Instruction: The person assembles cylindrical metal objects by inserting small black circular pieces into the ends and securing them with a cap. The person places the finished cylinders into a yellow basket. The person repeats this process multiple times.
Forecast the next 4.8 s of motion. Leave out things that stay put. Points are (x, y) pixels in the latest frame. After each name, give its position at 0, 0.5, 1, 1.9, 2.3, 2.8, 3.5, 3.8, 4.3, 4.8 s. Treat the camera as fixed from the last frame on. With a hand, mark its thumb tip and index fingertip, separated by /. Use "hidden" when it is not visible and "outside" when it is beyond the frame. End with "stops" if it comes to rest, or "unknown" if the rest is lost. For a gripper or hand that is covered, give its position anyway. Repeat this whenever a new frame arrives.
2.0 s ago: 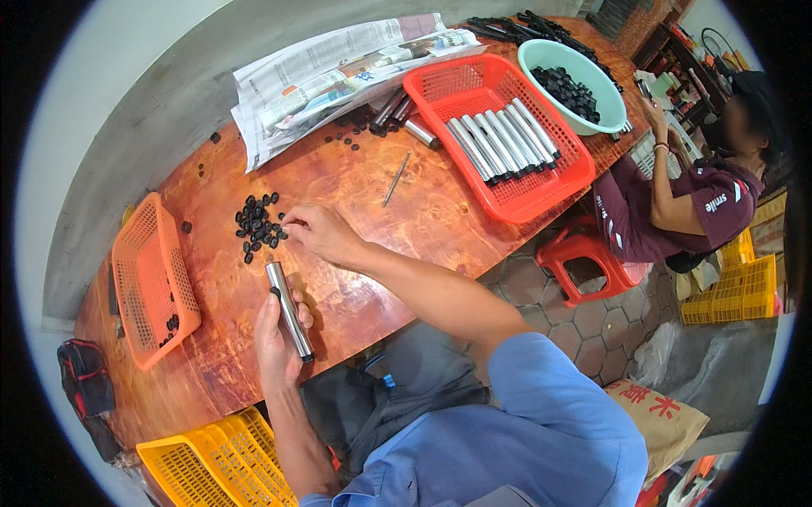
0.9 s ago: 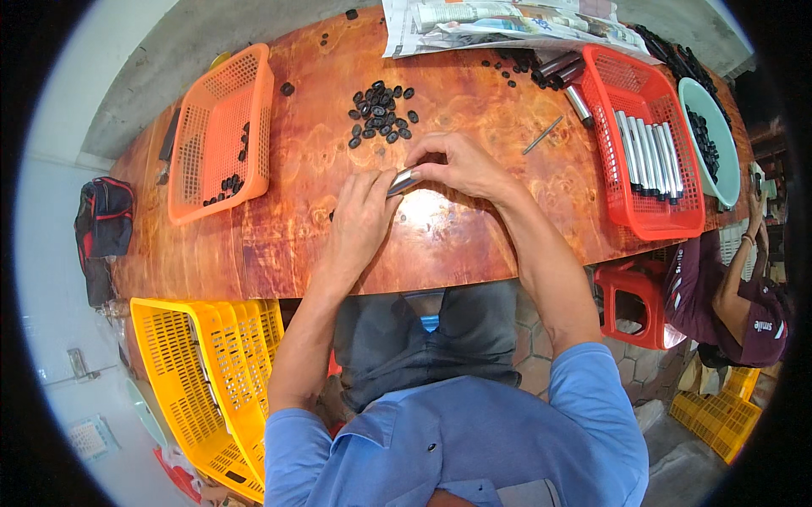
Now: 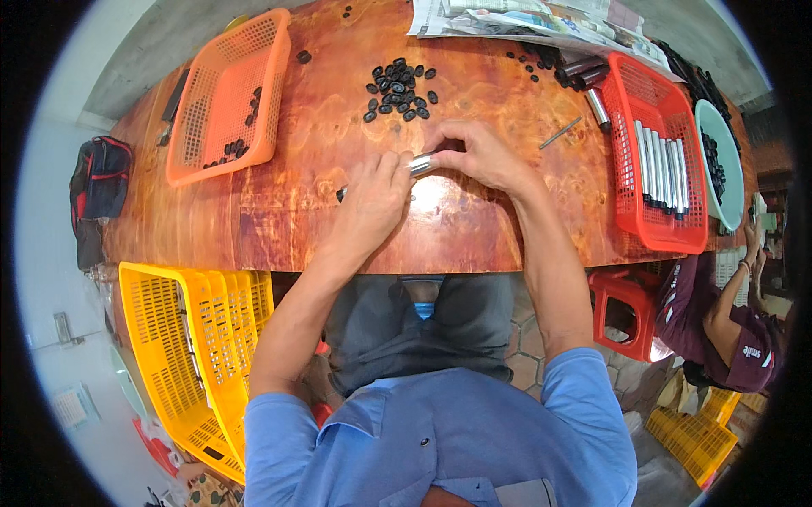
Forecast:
silver metal cylinder: (393, 174) (398, 182) (404, 184) (411, 197) (416, 193) (386, 218) (195, 388) (244, 389) (276, 388) (278, 385)
left hand: (409, 185)/(410, 158) (413, 192)/(415, 165) (420, 192)/(423, 165) (425, 201)/(420, 175) (422, 197)/(420, 172) (376, 233)/(372, 214) (188, 386)/(182, 379) (244, 388)/(237, 384) (275, 389)/(266, 384) (280, 402)/(273, 409)
right hand: (433, 164)/(431, 158) (439, 172)/(437, 164) (442, 176)/(439, 168) (431, 134)/(440, 133) (436, 131)/(445, 131) (459, 101)/(459, 111) (274, 228)/(255, 206) stops

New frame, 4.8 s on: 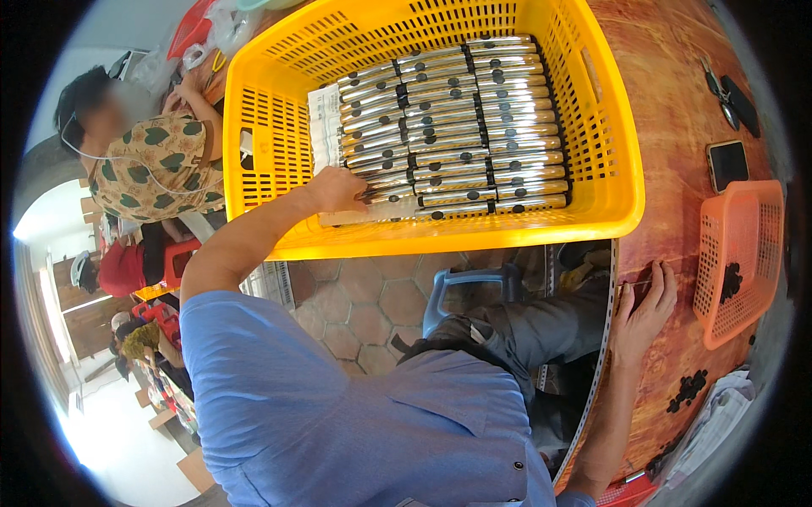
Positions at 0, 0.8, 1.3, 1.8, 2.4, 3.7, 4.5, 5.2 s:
silver metal cylinder: outside outside outside outside outside outside (614, 500) (621, 397)
left hand: (368, 214)/(350, 199) (361, 205)/(343, 209) (368, 194)/(346, 208) (338, 155)/(332, 156) (588, 261)/(606, 250) (597, 388)/(629, 381) (612, 396)/(626, 388) (629, 408)/(643, 391)
right hand: (633, 284)/(659, 262) (633, 282)/(659, 259) (632, 282)/(659, 259) (627, 283)/(653, 261) (618, 324)/(637, 325) outside (593, 503)/(601, 502) (614, 424)/(618, 422)

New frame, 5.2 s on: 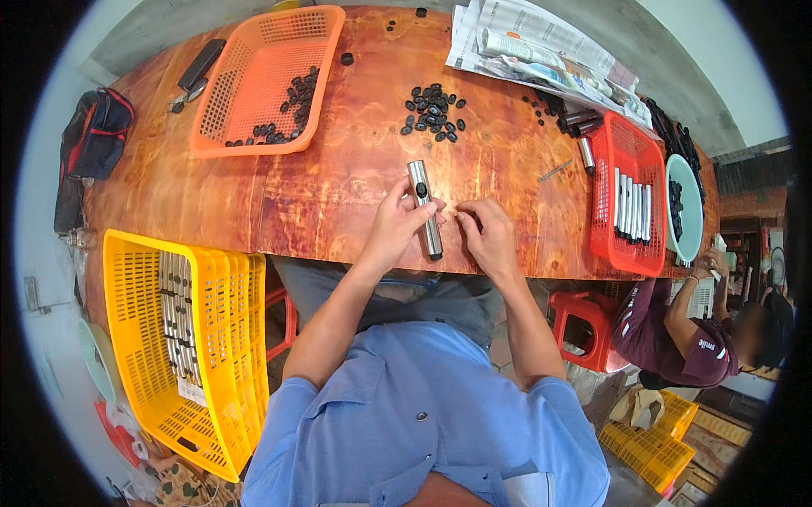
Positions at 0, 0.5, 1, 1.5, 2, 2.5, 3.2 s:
small black oval piece: (452, 137) (452, 137) (456, 148) (459, 155) (465, 159) (463, 166) (460, 168)
thin metal rod: (554, 171) (554, 171) (554, 171) (554, 171) (554, 171) (554, 171) (530, 167)
left hand: (432, 203)/(426, 180) (430, 205)/(415, 170) (428, 203)/(414, 169) (427, 203)/(414, 169) (427, 202)/(416, 167) (424, 199)/(416, 168) (414, 193)/(417, 172)
right hand: (465, 213)/(466, 208) (459, 145)/(464, 129) (455, 148)/(459, 142) (465, 148)/(464, 144) (463, 163)/(462, 148) (464, 172)/(468, 156) (547, 176)/(544, 162)

